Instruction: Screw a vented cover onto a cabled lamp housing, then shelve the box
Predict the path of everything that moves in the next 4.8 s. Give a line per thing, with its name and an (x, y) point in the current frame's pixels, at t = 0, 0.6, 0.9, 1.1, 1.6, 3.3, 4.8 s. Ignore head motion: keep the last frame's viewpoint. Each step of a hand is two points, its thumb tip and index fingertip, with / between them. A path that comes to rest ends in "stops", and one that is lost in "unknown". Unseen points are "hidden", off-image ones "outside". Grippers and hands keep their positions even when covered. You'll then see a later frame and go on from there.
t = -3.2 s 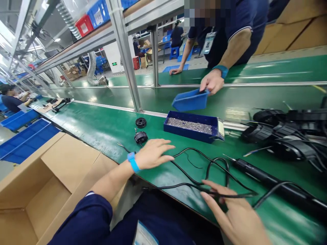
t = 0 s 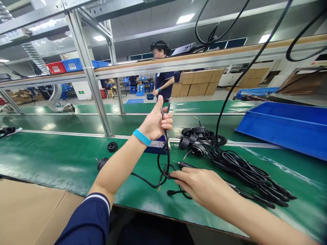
black cable with round lamp housing: (166, 150) (182, 152) (173, 154) (166, 154) (160, 162) (150, 151) (154, 157)
left hand: (168, 96)/(168, 111) (192, 167)/(185, 163) (185, 138)/(179, 150) (182, 133)/(174, 145) (179, 149)/(170, 157) (157, 155)/(153, 160) (157, 159)/(154, 163)
right hand: (179, 178)/(173, 178) (214, 132)/(216, 132) (190, 142)/(189, 138) (173, 162)/(168, 154) (177, 178)/(181, 178) (160, 154)/(160, 157) (152, 165)/(153, 161)

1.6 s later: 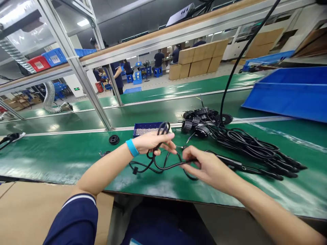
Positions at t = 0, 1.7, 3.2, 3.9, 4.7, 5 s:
black cable with round lamp housing: (161, 150) (151, 140) (156, 146) (155, 144) (158, 141) (157, 141)
left hand: (179, 134)/(171, 144) (158, 143)/(155, 148) (159, 147)/(156, 151) (155, 139)/(153, 154) (160, 144)/(158, 145) (159, 143)/(158, 145)
right hand: (180, 163)/(184, 163) (161, 142)/(162, 144) (154, 153)/(155, 149) (159, 152)/(155, 147) (161, 145)/(161, 147) (158, 148)/(161, 143)

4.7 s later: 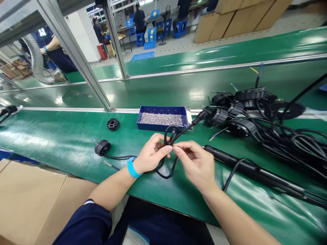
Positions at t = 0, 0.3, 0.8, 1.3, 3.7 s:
black cable with round lamp housing: (170, 140) (169, 138) (170, 141) (169, 140) (163, 178)
left hand: (173, 148)/(170, 144) (171, 144)/(169, 142) (173, 147)/(171, 146) (171, 142)/(170, 144) (121, 169)/(122, 156)
right hand: (174, 147)/(173, 147) (168, 149)/(174, 140) (172, 150)/(170, 152) (170, 150)/(170, 148) (173, 185)/(172, 172)

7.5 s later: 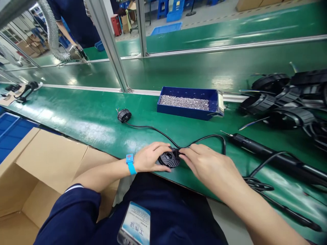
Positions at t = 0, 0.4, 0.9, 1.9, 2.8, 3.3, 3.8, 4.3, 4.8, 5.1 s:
round black vented cover: (170, 159) (176, 160) (186, 158) (195, 158) (196, 160) (198, 160) (197, 159) (194, 159) (190, 158) (190, 158)
black electric screwdriver: (278, 158) (278, 158) (288, 158) (272, 149) (272, 149) (272, 149) (262, 154) (266, 156) outside outside
bunch of black cabled housings: (291, 102) (291, 102) (291, 102) (291, 102) (306, 114) (309, 117) stops
left hand: (173, 176)/(173, 152) (169, 173)/(178, 164) (176, 174)/(188, 165) (183, 171)/(193, 163) (183, 171)/(192, 163) stops
right hand: (183, 153)/(184, 154) (185, 157)/(184, 162) (251, 147)/(260, 142) outside unknown

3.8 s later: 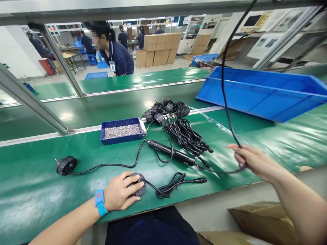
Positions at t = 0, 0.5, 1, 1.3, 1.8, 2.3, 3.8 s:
round black vented cover: (137, 184) (135, 186) (133, 186) (133, 186) (135, 180) (133, 171) (136, 169)
black electric screwdriver: (173, 153) (175, 154) (195, 144) (212, 137) (197, 142) (158, 144) (170, 142)
left hand: (139, 199)/(142, 184) (140, 200)/(143, 184) (139, 199)/(143, 182) (140, 199)/(143, 182) (141, 195)/(146, 182) (143, 192)/(149, 180) (122, 129)/(122, 129)
right hand: (230, 141)/(224, 145) (183, 160)/(184, 149) unknown

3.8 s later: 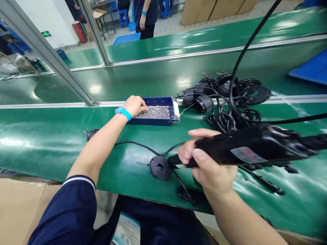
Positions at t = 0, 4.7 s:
black electric screwdriver: (240, 148) (176, 160)
left hand: (147, 109)/(146, 108) (153, 126)/(152, 124)
right hand: (192, 149)/(192, 133) (164, 159)/(172, 141)

